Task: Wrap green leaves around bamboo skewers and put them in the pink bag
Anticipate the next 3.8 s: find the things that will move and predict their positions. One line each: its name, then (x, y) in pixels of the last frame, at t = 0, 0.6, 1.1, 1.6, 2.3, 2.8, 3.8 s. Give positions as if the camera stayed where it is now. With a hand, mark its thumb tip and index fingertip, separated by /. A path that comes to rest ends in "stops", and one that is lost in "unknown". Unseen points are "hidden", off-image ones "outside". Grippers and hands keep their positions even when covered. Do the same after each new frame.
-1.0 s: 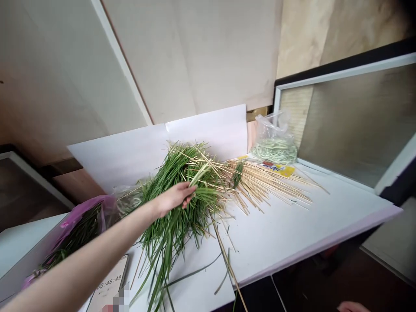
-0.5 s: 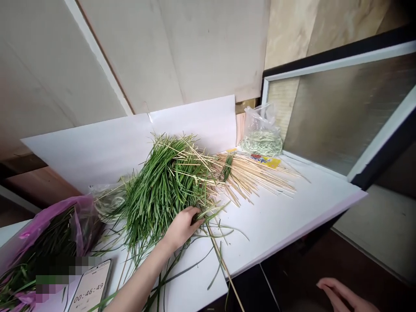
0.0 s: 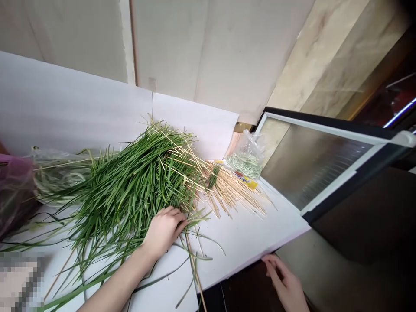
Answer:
bamboo skewer: hidden hidden (234, 232) (200, 240) (202, 242) stops
small bunch of green chives: (133, 258) (110, 271) (110, 271) hidden hidden hidden hidden
green chive stalk: hidden hidden (138, 268) (147, 264) stops
left hand: (188, 222)/(185, 224) (186, 221)/(188, 225) (183, 214)/(179, 215) (175, 204)/(178, 210) (181, 207)/(183, 214) (182, 209)/(181, 216) (182, 208)/(183, 213)
right hand: (265, 262)/(261, 261) (245, 206)/(243, 208) (240, 239)/(242, 252) (218, 265)/(218, 280) (221, 265)/(222, 283) stops

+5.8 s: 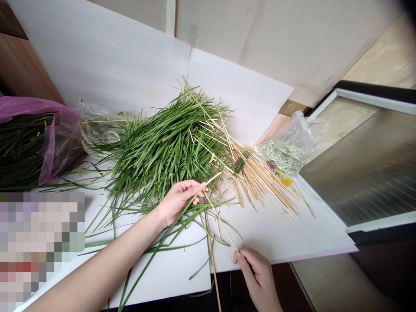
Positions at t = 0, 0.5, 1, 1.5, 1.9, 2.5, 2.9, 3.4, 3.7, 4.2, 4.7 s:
bamboo skewer: (222, 223) (222, 223) (222, 223) (223, 223) (224, 224) (225, 223) (226, 223) (223, 228) (224, 228) (227, 230) (225, 223)
green chive stalk: (168, 232) (168, 232) (168, 232) (168, 231) (170, 230) (181, 236) (186, 248) (196, 251) (200, 247) (191, 250) (187, 250)
green chive stalk: hidden hidden hidden hidden hidden hidden hidden hidden hidden (178, 225) (188, 215)
left hand: (207, 186)/(206, 191) (208, 185)/(206, 192) (207, 187)/(203, 194) (208, 186)/(206, 192) (212, 190)/(206, 196) (233, 228)/(223, 233) (236, 241)/(233, 244) (226, 238)/(227, 233) (226, 237)/(222, 233) (219, 206)/(216, 207) (209, 184)/(212, 189)

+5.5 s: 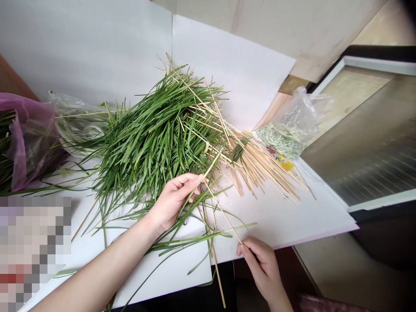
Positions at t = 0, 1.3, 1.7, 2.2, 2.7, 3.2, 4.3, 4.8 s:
green chive stalk: (185, 245) (186, 246) (186, 246) (190, 251) (193, 255) stops
green chive stalk: (181, 212) (181, 215) (180, 227) (196, 240) (198, 245) (194, 248) stops
green chive stalk: hidden hidden hidden hidden hidden (176, 222) (183, 215) (183, 215)
left hand: (203, 179)/(206, 183) (207, 182)/(203, 188) (228, 215)/(220, 219) (222, 210)/(227, 219) (216, 234)/(216, 236) (219, 201)/(217, 205) (204, 179)/(203, 186) (204, 179)/(203, 188)

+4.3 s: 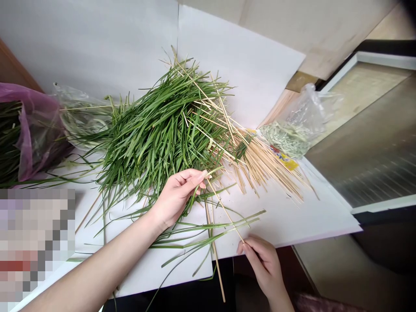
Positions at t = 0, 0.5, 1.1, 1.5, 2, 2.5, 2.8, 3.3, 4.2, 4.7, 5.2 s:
green chive stalk: (185, 210) (185, 210) (185, 209) (184, 210) (184, 210) (186, 210) (185, 211) (184, 211) (183, 216) (190, 228) (199, 228)
left hand: (207, 175)/(206, 182) (208, 174)/(206, 184) (206, 173)/(204, 183) (207, 174)/(205, 182) (208, 176)/(207, 185) (207, 175)/(208, 182) (207, 176)/(207, 177) (207, 176)/(208, 177) (219, 191)/(216, 195) (225, 230)/(231, 225) (214, 207)/(219, 200)

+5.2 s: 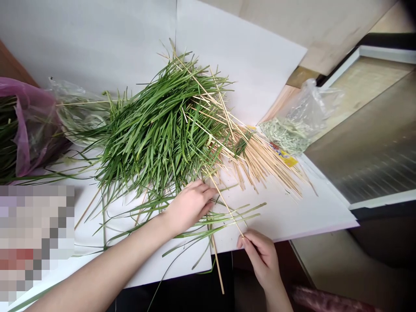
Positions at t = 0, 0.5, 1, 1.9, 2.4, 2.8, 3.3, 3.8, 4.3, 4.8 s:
thick green chive stalk: hidden (159, 203) (160, 200) (185, 195) (188, 198) (181, 195) stops
left hand: (213, 203)/(219, 196) (211, 204)/(211, 202) (209, 204)/(213, 201) (201, 165)/(211, 173) (207, 171)/(213, 173) (208, 174)/(210, 173) (208, 169)/(213, 174) (207, 170)/(213, 176) (208, 172)/(213, 179) (210, 173)/(215, 177)

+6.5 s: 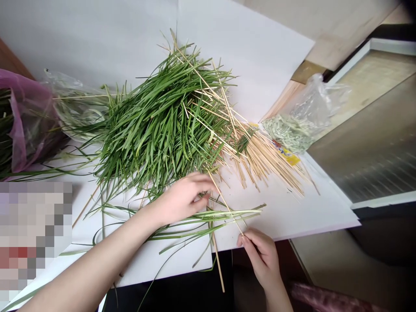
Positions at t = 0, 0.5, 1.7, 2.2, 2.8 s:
left hand: (210, 195)/(222, 195) (205, 186)/(205, 184) (209, 168)/(211, 174) (210, 168)/(210, 177) (212, 174)/(209, 182)

